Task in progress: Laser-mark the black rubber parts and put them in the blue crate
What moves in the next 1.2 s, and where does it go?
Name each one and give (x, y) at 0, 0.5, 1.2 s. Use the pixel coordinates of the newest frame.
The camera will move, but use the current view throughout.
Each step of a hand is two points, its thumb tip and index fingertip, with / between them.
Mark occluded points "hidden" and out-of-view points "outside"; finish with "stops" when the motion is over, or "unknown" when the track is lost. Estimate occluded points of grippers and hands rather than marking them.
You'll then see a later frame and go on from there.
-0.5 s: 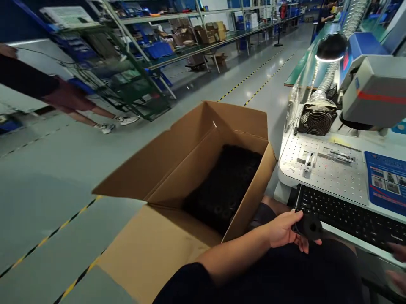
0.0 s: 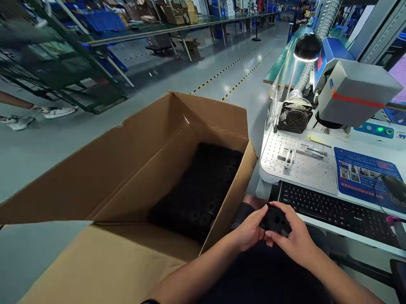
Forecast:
black rubber part with holes: (277, 220) (282, 226) (304, 153)
left hand: (267, 206)/(280, 223) (247, 218)/(250, 235) (210, 232)/(212, 220)
right hand: (271, 234)/(271, 206) (284, 235)/(281, 211) (299, 157)/(305, 150)

